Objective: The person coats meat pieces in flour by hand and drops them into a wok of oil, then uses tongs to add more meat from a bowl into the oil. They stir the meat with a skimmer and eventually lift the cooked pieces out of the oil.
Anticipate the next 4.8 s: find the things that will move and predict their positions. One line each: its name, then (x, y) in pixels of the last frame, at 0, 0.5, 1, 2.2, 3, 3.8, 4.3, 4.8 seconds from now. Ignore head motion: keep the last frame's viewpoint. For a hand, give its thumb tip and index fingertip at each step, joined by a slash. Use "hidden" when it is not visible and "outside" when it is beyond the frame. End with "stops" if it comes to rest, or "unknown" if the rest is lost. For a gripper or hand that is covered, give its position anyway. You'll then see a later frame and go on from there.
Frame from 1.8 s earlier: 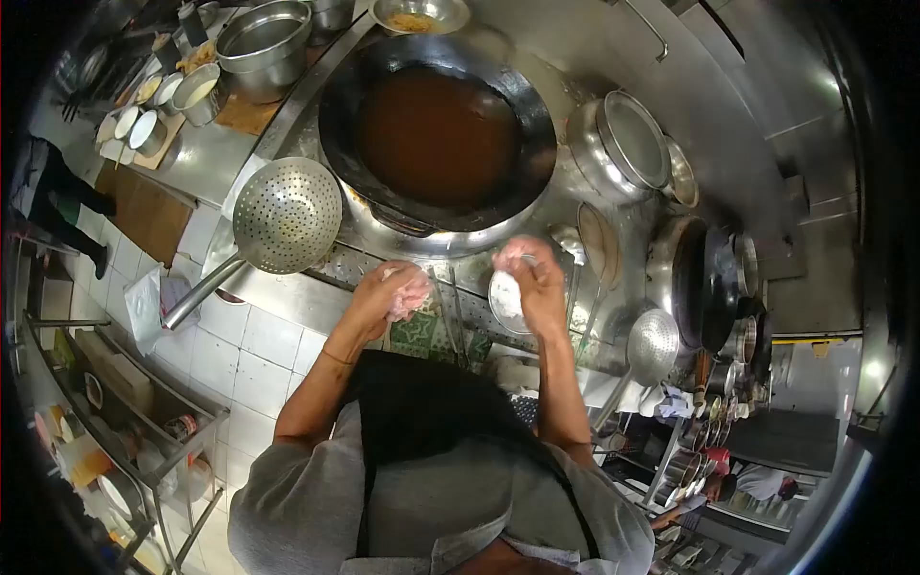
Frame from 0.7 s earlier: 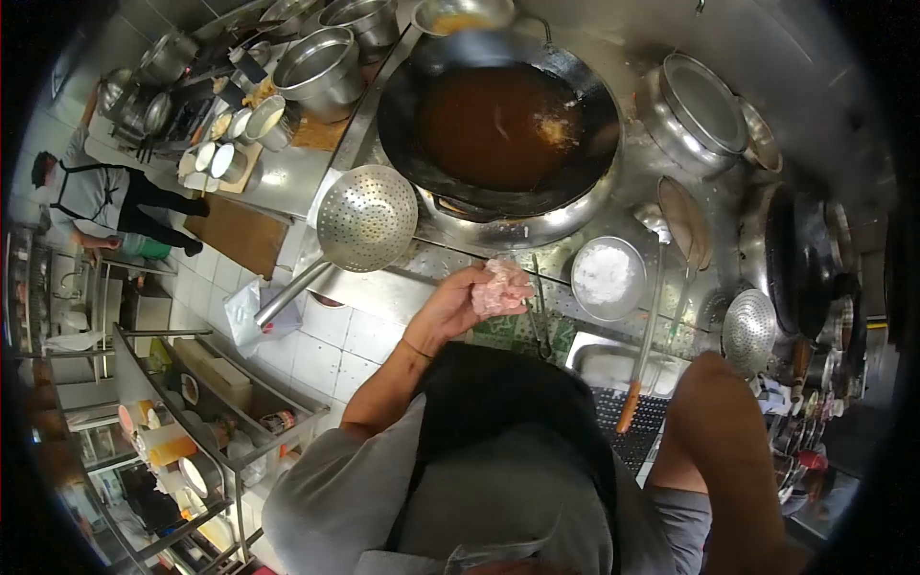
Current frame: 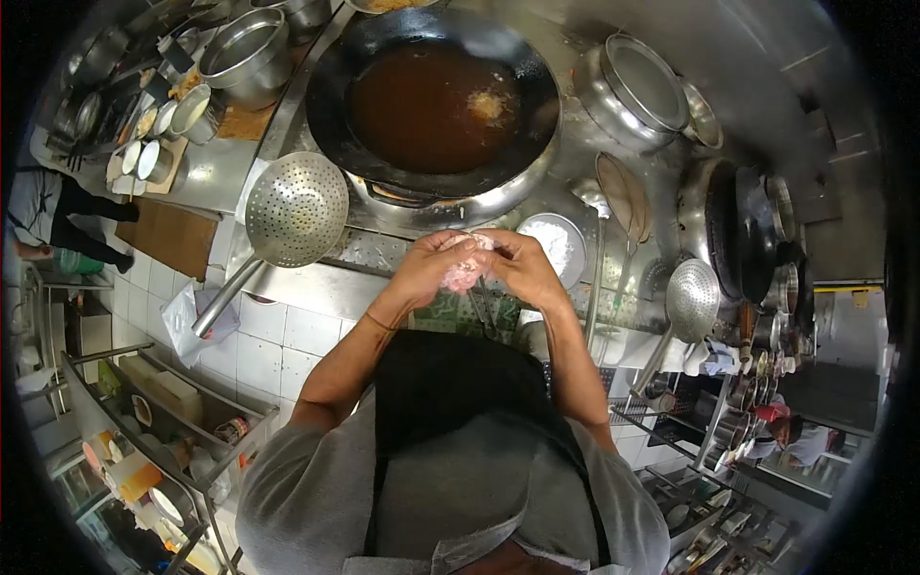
handful of floured raw meat: (464, 263) (466, 263) (417, 267) (463, 273) (450, 269) (425, 260) (416, 262) (413, 266)
small floured meat piece: hidden hidden hidden (492, 242) (493, 237) (499, 237) (508, 243) (502, 268)
left hand: (470, 243)/(478, 245) (469, 240)/(480, 243) (411, 246)/(424, 242) (457, 249)/(469, 247) (462, 254)/(463, 251) (432, 236)/(436, 237) (416, 233)/(421, 236) (412, 237)/(418, 241)
right hand: (479, 258)/(475, 235) (510, 227)/(502, 227) (540, 196)/(530, 223) (495, 239)/(485, 225) (488, 238)/(482, 233) (493, 238)/(489, 237) (517, 244)/(523, 231) (516, 249)/(511, 258)

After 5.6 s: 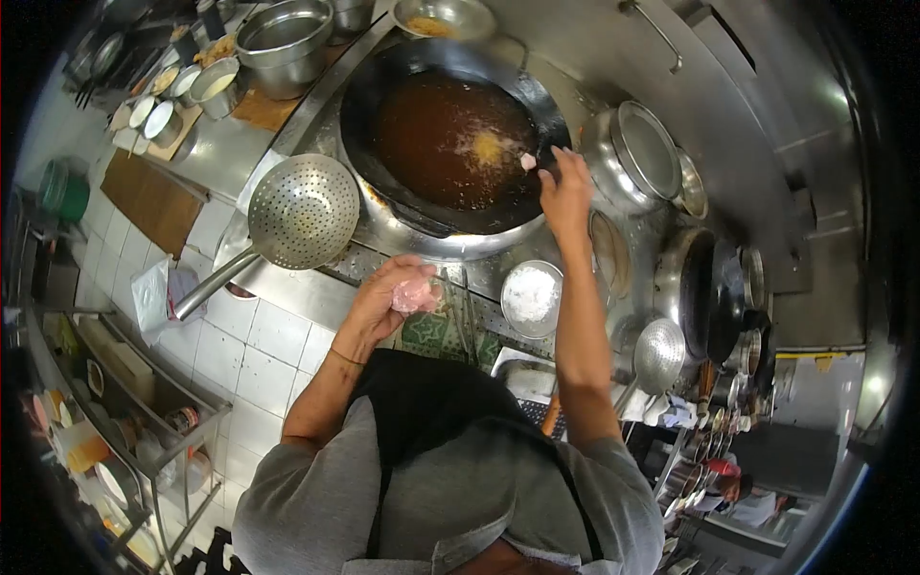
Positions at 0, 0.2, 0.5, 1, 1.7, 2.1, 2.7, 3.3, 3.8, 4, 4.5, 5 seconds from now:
handful of floured raw meat: (414, 295) (417, 286) (461, 289) (465, 296) (461, 289) (459, 297) (459, 292) (422, 286) (411, 288) (412, 288) (422, 294) (452, 294)
small floured meat piece: (528, 161) (509, 153) hidden hidden hidden hidden hidden hidden hidden hidden hidden hidden
small floured meat piece: hidden hidden hidden hidden hidden hidden hidden (505, 275) (506, 290) (510, 287) (499, 192) (478, 170)
left hand: (414, 270)/(416, 267) (412, 262)/(421, 256) (451, 273)/(462, 269) (450, 294)/(465, 280) (460, 279)/(463, 278) (466, 298)/(466, 303) (463, 297)/(461, 304) (434, 269)/(436, 274) (419, 266)/(421, 269) (420, 266)/(423, 268) (432, 281)/(435, 275) (453, 299)/(461, 280)
right hand: (547, 175)/(548, 157) (482, 262)/(478, 245) (471, 289)/(476, 274) (493, 282)/(486, 280) (480, 296)/(482, 272) (476, 293)/(467, 279) (469, 294)/(470, 286) (505, 277)/(506, 262) (518, 275)/(508, 275) (522, 272)/(521, 289) (502, 202)/(495, 188) (467, 283)/(464, 269)

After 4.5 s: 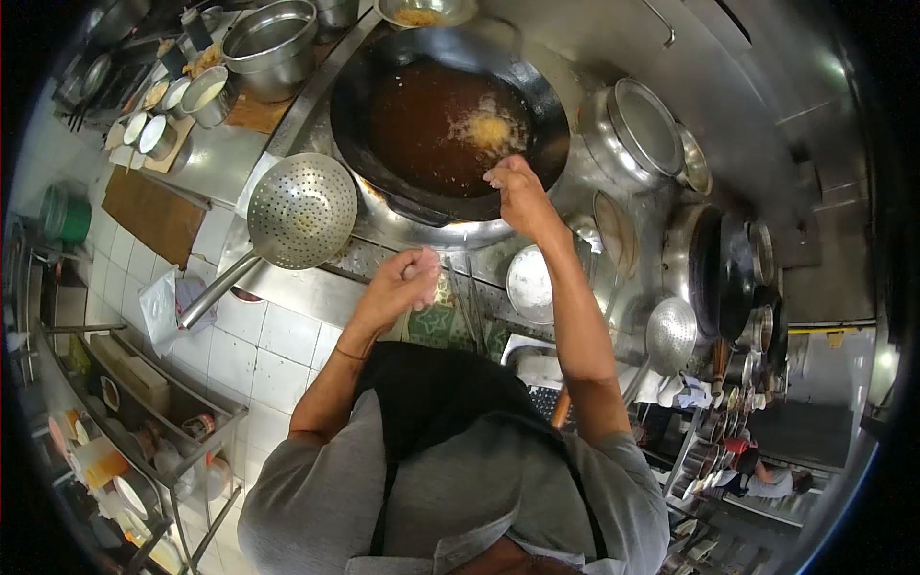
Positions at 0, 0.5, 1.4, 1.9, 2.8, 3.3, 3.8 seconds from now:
handful of floured raw meat: (424, 285) (454, 283) (452, 277) (445, 278) (452, 275) (451, 275) (433, 274)
small floured meat piece: (494, 177) (470, 155) (470, 155) (470, 155) (470, 155) hidden hidden
left hand: (433, 271)/(436, 264) (455, 288)/(463, 268) (454, 266)/(462, 264) (447, 266)/(450, 270) (456, 275)/(456, 272) (465, 274)/(462, 279) (442, 260)/(445, 264)
right hand: (500, 187)/(491, 173) (469, 271)/(465, 257) (467, 275)/(468, 265) (464, 280)/(460, 273) (466, 281)/(464, 279) (473, 267)/(471, 259) (515, 252)/(511, 243)

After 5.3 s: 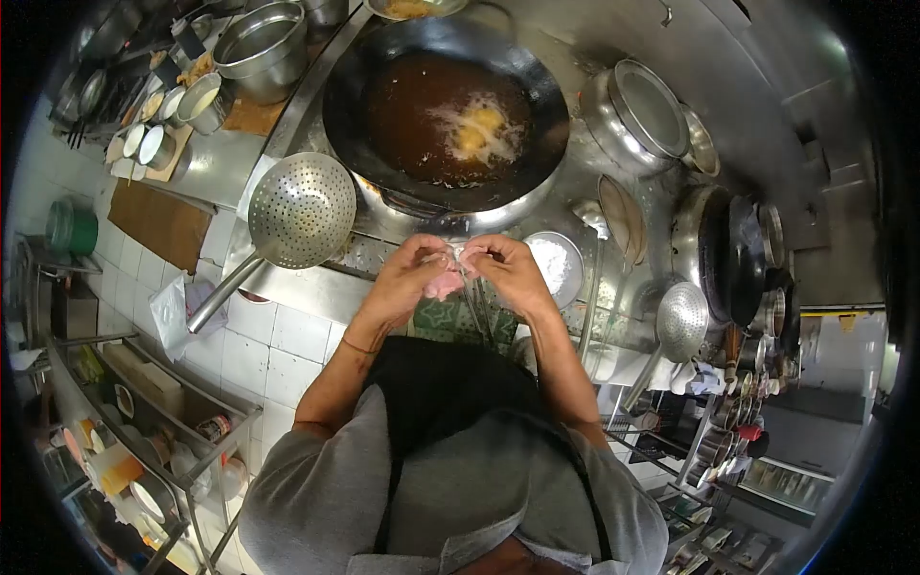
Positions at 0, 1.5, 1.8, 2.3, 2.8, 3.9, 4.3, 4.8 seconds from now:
handful of floured raw meat: (446, 276) (429, 266) (422, 265) (427, 273) (448, 280) (453, 267) (463, 261) (456, 265)
small floured meat piece: hidden (470, 258) (484, 258) (472, 176) hidden hidden hidden hidden
left hand: (442, 258)/(447, 249) (433, 251)/(439, 248) (422, 249)/(429, 247) (428, 257)/(435, 257) (454, 268)/(454, 270) (439, 250)/(447, 256) (434, 250)/(438, 236) (448, 265)/(452, 258)
right hand: (472, 258)/(465, 250) (487, 253)/(486, 245) (494, 248)/(492, 248) (478, 181)/(469, 172) (458, 279)/(447, 251) (471, 265)/(473, 248) (460, 267)/(464, 250) (464, 268)/(461, 250)

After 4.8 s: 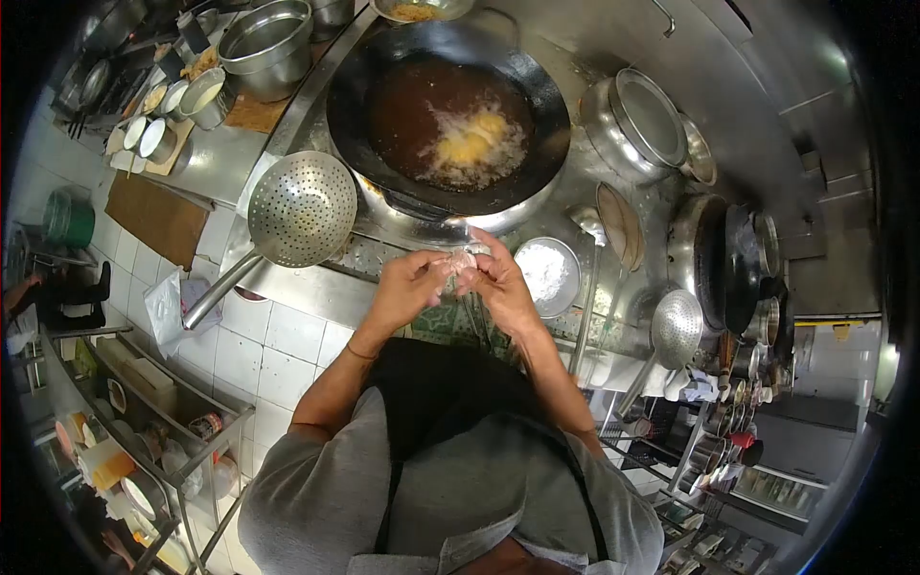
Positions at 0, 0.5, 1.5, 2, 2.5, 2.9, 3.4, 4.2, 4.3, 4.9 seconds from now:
handful of floured raw meat: (456, 267) (455, 276) (427, 281) (416, 283) (404, 273) (407, 270) (452, 274) (457, 277) (450, 282) (430, 274)
small floured meat piece: hidden hidden (506, 256) (495, 274) (507, 183) (516, 106) hidden hidden hidden hidden
left hand: (448, 268)/(452, 260) (452, 275)/(452, 278) (432, 261)/(434, 267) (418, 255)/(421, 261) (401, 249)/(407, 245) (392, 250)/(410, 250) (449, 267)/(457, 265) (444, 265)/(449, 261) (440, 266)/(444, 262) (433, 259)/(437, 258)
right hand: (464, 271)/(462, 253) (468, 275)/(463, 269) (505, 258)/(504, 244) (498, 262)/(496, 258) (509, 196)/(506, 185) (560, 130)/(563, 110) (466, 284)/(470, 263) (466, 279)/(468, 266) (468, 279)/(466, 264) (477, 269)/(472, 253)

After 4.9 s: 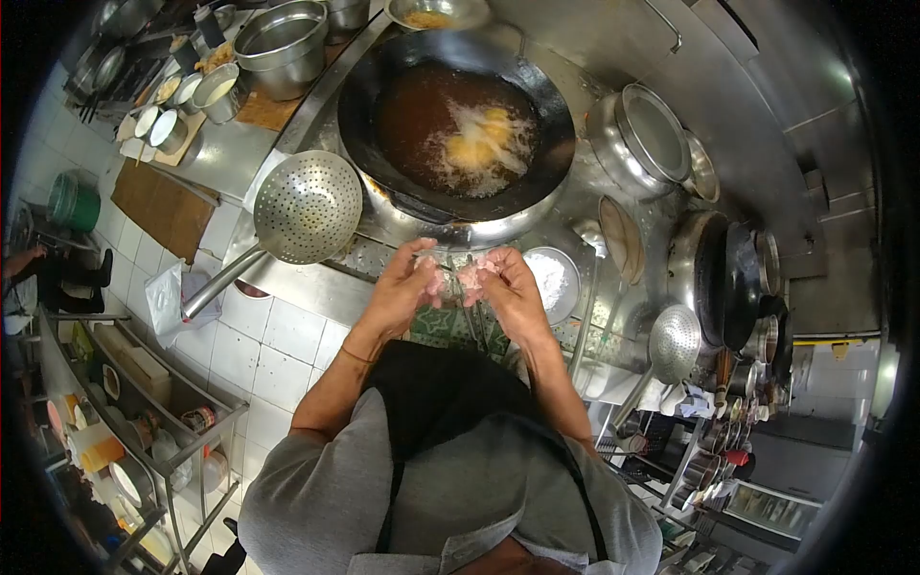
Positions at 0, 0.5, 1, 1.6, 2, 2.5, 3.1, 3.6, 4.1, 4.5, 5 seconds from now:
handful of floured raw meat: (431, 276) (443, 274) (422, 270) (404, 273) (412, 281) (452, 272) (456, 284) stops
small floured meat piece: (473, 277) (483, 270) (496, 265) (503, 268) (522, 172) hidden hidden hidden hidden hidden hidden
left hand: (434, 261)/(438, 260) (451, 277)/(454, 272) (439, 272)/(438, 266) (406, 253)/(409, 252) (401, 252)/(412, 263) (443, 276)/(448, 267) (449, 287)/(452, 278) (453, 279)/(458, 282) (461, 288)/(464, 279) (461, 292)/(466, 286) (458, 289)/(456, 285)
right hand: (478, 273)/(474, 257) (482, 272)/(475, 262) (508, 253)/(498, 255) (514, 242)/(507, 275) (527, 179)/(524, 157) (452, 292)/(455, 248) (470, 287)/(467, 274) (478, 269)/(471, 255) (478, 277)/(473, 273) (477, 275)/(470, 257) (469, 289)/(467, 281)

